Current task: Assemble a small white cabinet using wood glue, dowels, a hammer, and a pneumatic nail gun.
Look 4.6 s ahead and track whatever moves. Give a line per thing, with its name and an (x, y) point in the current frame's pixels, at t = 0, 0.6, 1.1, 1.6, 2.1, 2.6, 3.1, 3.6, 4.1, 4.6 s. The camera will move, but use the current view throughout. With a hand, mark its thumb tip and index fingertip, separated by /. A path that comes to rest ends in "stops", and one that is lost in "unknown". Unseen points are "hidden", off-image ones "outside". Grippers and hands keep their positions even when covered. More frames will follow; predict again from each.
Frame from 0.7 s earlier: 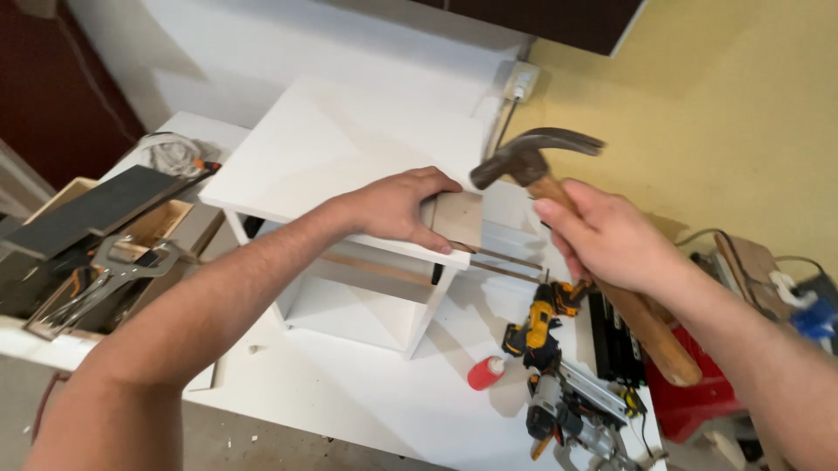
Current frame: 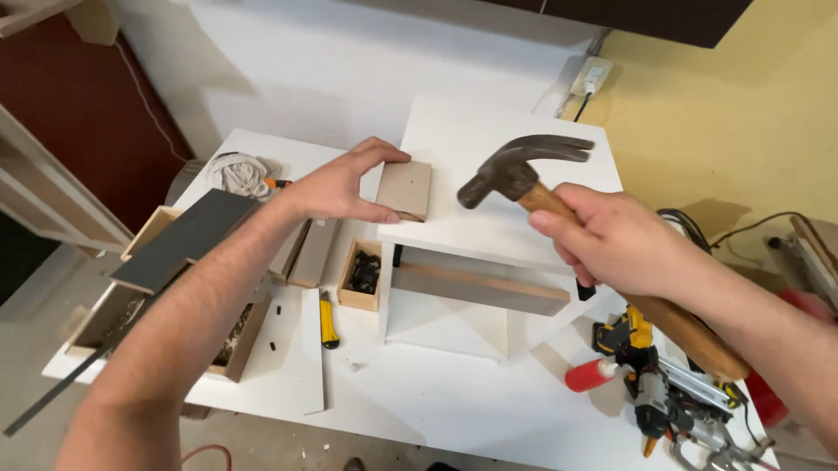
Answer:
claw hammer with wooden handle: (576, 229) (479, 173) (476, 211) (475, 214) (481, 196) (527, 136) (486, 76) (472, 110) (641, 144) (752, 188)
small beige wood block: (405, 190) (400, 198) (397, 199) (393, 200) (394, 197) (419, 112) (419, 111) (417, 112) (430, 101) (577, 140)
left hand: (396, 222)/(408, 160) (394, 230)/(400, 167) (393, 232)/(397, 169) (389, 233)/(394, 170) (390, 227)/(397, 163) (418, 135)/(418, 90) (415, 136)/(415, 90) (415, 138)/(415, 91) (431, 123)/(434, 75) (576, 163)/(576, 115)
right hand: (541, 219)/(572, 252) (442, 163)/(471, 196) (438, 195)/(458, 213) (433, 195)/(456, 213) (437, 187)/(472, 206) (488, 118)/(510, 148) (443, 54)/(465, 82) (436, 74)/(458, 99) (603, 118)/(623, 155) (712, 159)/(724, 192)

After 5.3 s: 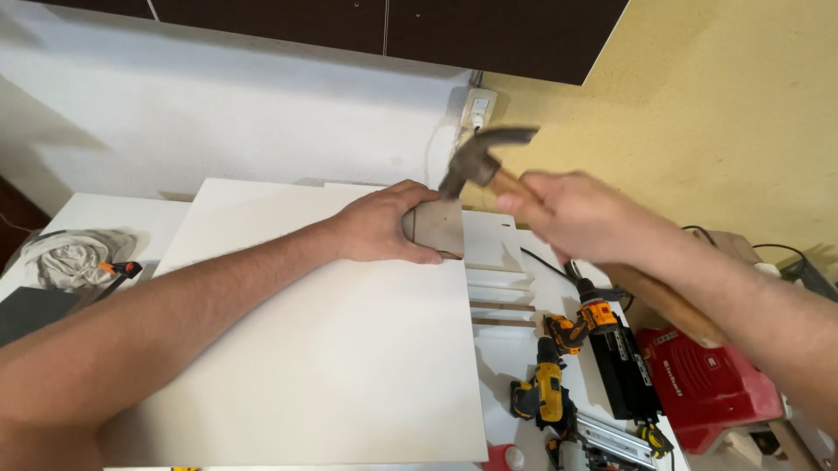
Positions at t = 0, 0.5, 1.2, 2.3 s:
claw hammer with wooden handle: (557, 229) (538, 250) (668, 455) (598, 430)
small beige wood block: (437, 228) (438, 226) (456, 378) (453, 387)
left hand: (438, 263)/(438, 199) (439, 263)/(438, 198) (454, 443)/(454, 327) (453, 446)/(458, 336)
right hand: (508, 201)/(533, 236) (493, 208)/(522, 237) (608, 426)/(644, 462) (537, 425)/(569, 440)

